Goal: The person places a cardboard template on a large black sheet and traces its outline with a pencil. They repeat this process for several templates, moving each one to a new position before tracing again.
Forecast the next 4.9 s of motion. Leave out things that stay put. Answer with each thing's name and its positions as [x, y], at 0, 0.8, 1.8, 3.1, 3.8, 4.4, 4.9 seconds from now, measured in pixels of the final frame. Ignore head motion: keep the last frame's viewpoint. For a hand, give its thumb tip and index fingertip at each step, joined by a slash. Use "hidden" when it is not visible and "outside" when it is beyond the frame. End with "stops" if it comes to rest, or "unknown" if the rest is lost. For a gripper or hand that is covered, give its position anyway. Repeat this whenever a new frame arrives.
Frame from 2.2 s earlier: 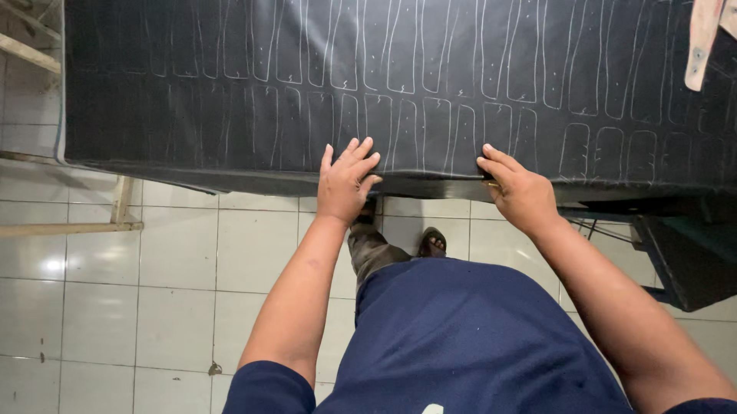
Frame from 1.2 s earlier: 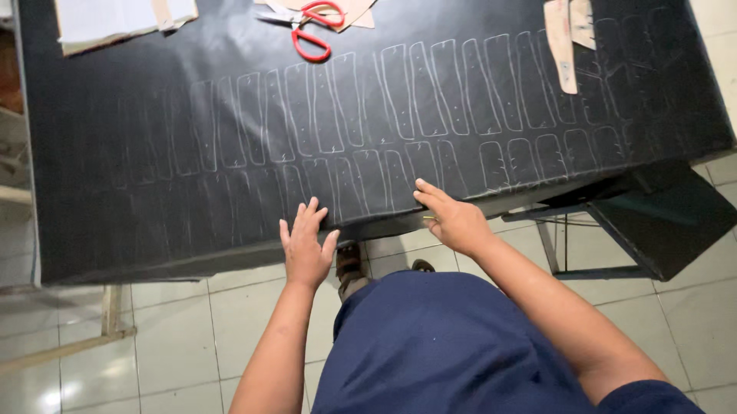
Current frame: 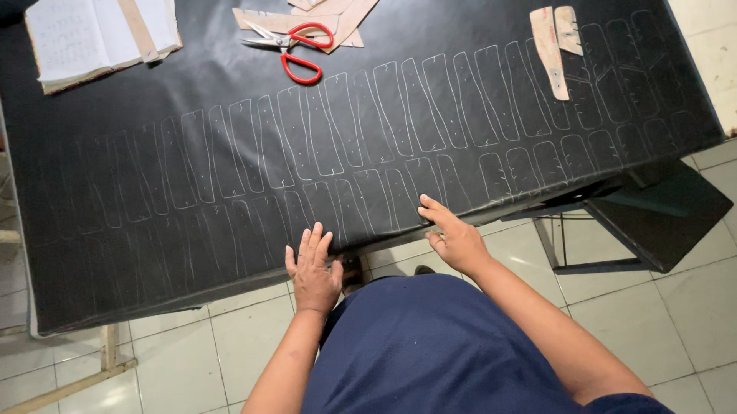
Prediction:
long curved cardboard template: [549, 53] [549, 53] [549, 53] [549, 53] [563, 41] [576, 95] [559, 100]
thin yellow pencil: hidden hidden hidden hidden hidden [615, 125] [600, 135]
left hand: [338, 262]/[329, 234] [328, 265]/[322, 235] [329, 263]/[326, 231] [315, 224]/[293, 197] unknown
right hand: [430, 236]/[421, 210] [422, 238]/[414, 212] [427, 233]/[420, 208] [491, 141]/[499, 124] [565, 70]/[590, 54] [579, 125]/[578, 126] [586, 134]/[592, 127]

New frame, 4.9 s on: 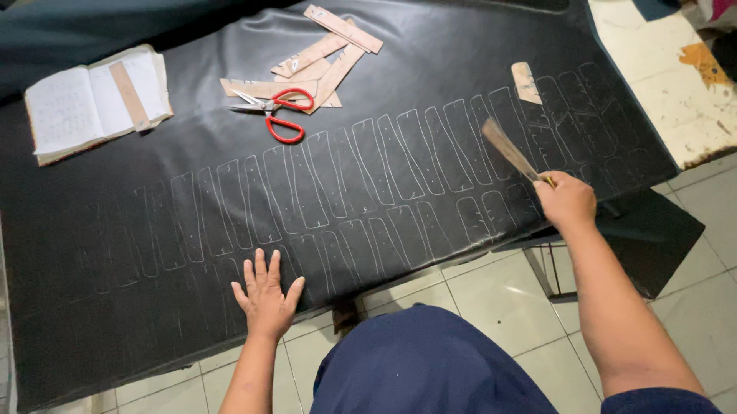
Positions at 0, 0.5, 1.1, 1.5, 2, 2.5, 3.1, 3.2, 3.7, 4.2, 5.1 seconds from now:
long curved cardboard template: [510, 151] [423, 203] [351, 195] stops
large black sheet: [328, 173] [328, 173] [328, 173] [328, 173] [328, 173] [288, 178] [283, 188] [279, 191] [279, 200] [295, 192] [311, 192]
thin yellow pencil: [549, 181] [497, 185] [436, 191] [442, 191] [440, 191] [410, 262] [406, 268] [405, 269] [402, 275] [416, 273] hidden
left hand: [302, 281]/[275, 252] [301, 280]/[275, 252] [307, 274]/[282, 244] [315, 278]/[279, 246] [206, 300]/[193, 289] [40, 377]/outside outside outside outside outside [35, 412]/outside
right hand: [537, 180]/[541, 173] [424, 168]/[426, 159] [430, 193]/[435, 171] [436, 193]/[439, 176] [436, 194]/[438, 177] [393, 251]/[393, 271] [383, 257]/[385, 280] [382, 257]/[383, 280] [380, 263]/[386, 281] [396, 264]/[400, 281] [403, 274]/[406, 292]

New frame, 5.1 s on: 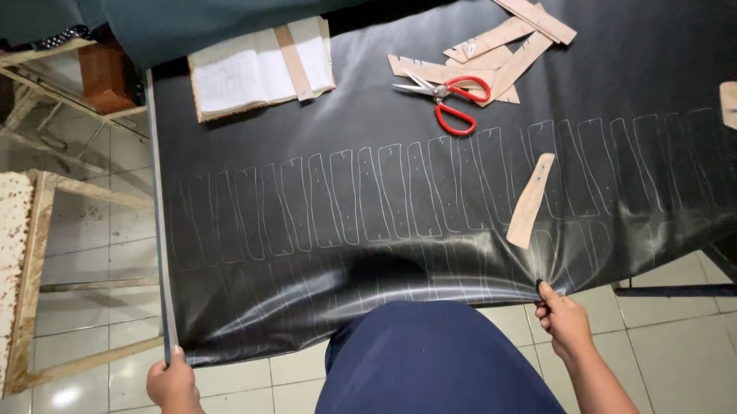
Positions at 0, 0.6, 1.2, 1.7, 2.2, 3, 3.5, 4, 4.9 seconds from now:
long curved cardboard template: [531, 200] [531, 200] [486, 188] [314, 177] [304, 180] stops
large black sheet: [443, 178] [442, 181] [439, 160] [371, 148] [371, 148] [371, 148] [371, 148] [371, 148] [315, 124]
open notebook: [261, 69] [261, 69] [261, 69] [261, 69] [261, 69] [261, 69] [268, 78] [263, 18] [266, 15]
teal fabric roll: [230, 21] [230, 21] [230, 21] [230, 21] [230, 21] outside outside outside outside
left hand: [175, 338]/[178, 354] [181, 343]/[184, 359] [184, 337]/[185, 346] [242, 226]/[224, 205] [239, 166]/[206, 141] [212, 49]/[187, 25] [252, 132]/[244, 107] [254, 72]/[240, 45] [175, 198]/[169, 203]
right hand: [541, 281]/[540, 300] [535, 278]/[534, 303] [490, 225]/[489, 228] [339, 203]/[346, 200] [316, 104]/[310, 87] outside unknown

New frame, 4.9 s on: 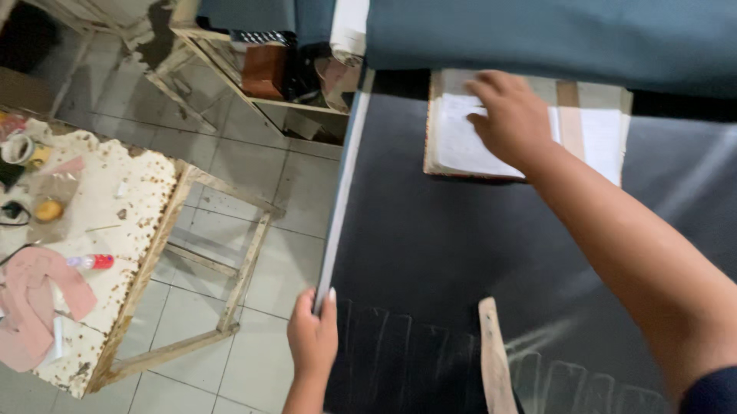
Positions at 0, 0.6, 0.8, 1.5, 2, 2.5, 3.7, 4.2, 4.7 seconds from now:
long curved cardboard template: [495, 359] [495, 359] [495, 359] [508, 355] [481, 346] [444, 271] [426, 258] stops
large black sheet: [507, 253] [474, 242] [480, 242] [534, 271] [542, 279] [542, 279] [601, 305] [630, 302] [629, 314]
teal fabric roll: [553, 37] [524, 42] [543, 47] hidden hidden hidden [571, 3] stops
left hand: [330, 294]/[317, 289] [332, 352]/[327, 350] [336, 350]/[331, 349] [315, 399]/[306, 411] [316, 356]/[309, 329] [382, 314]/[380, 277] [356, 276]/[347, 247] unknown
right hand: [473, 117]/[471, 85] [413, 35]/[401, 35] [420, 52]/[400, 32] [504, 393]/[544, 362] [487, 375]/[493, 375] [448, 295]/[456, 288] outside outside outside

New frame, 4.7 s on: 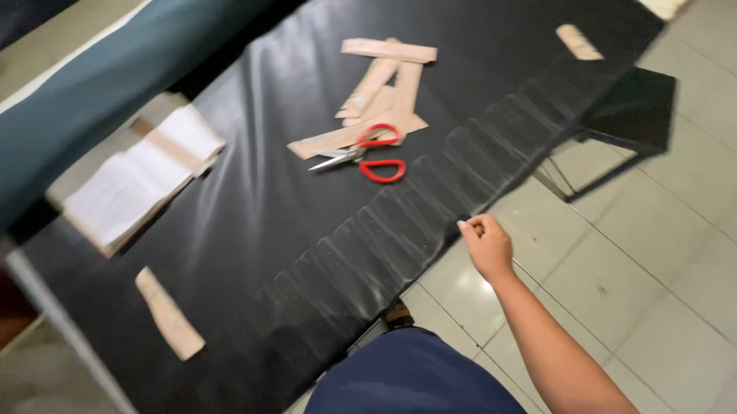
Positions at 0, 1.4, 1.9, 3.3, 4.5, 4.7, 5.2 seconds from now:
long curved cardboard template: [168, 313] [128, 332] [110, 337] stops
large black sheet: [322, 195] [252, 240] stops
left hand: [174, 384]/[155, 384] [145, 348]/[128, 328] [137, 357]/[119, 335] [144, 356]/[126, 333] [151, 363]/[139, 341] [152, 362]/[139, 342] [152, 356]/[154, 339]
right hand: [461, 224]/[470, 227] [196, 345]/[164, 320] [176, 348]/[151, 333] [174, 344]/[151, 330] [174, 353]/[152, 331] [173, 353]/[152, 331] [161, 346]/[147, 332]

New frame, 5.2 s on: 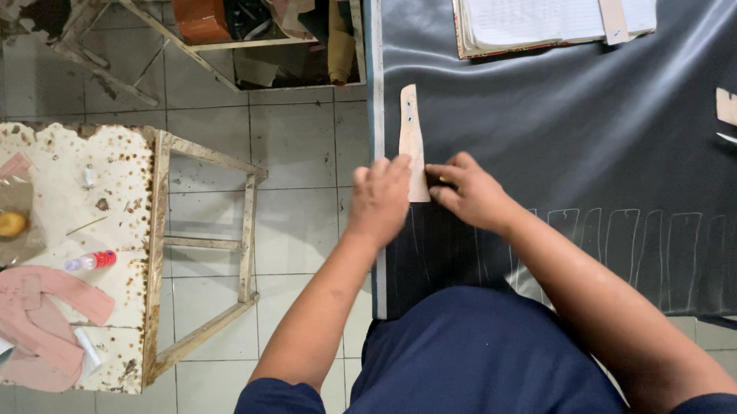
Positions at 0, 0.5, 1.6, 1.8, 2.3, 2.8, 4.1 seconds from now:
thin yellow pencil: [443, 179] [404, 160] [413, 81] [420, 79] [435, 188] [434, 205] [419, 119]
left hand: [404, 187]/[410, 172] [440, 211]/[432, 188] [409, 160]/[409, 120] [408, 173]/[409, 136] [416, 185]/[409, 133] [414, 182]/[412, 137] [399, 148]/[409, 141]
right hand: [434, 189]/[425, 164] [404, 162]/[407, 157] [413, 76]/[416, 74] [421, 76]/[424, 73] [438, 192]/[438, 186] [435, 211]/[433, 204] [421, 120]/[421, 114]

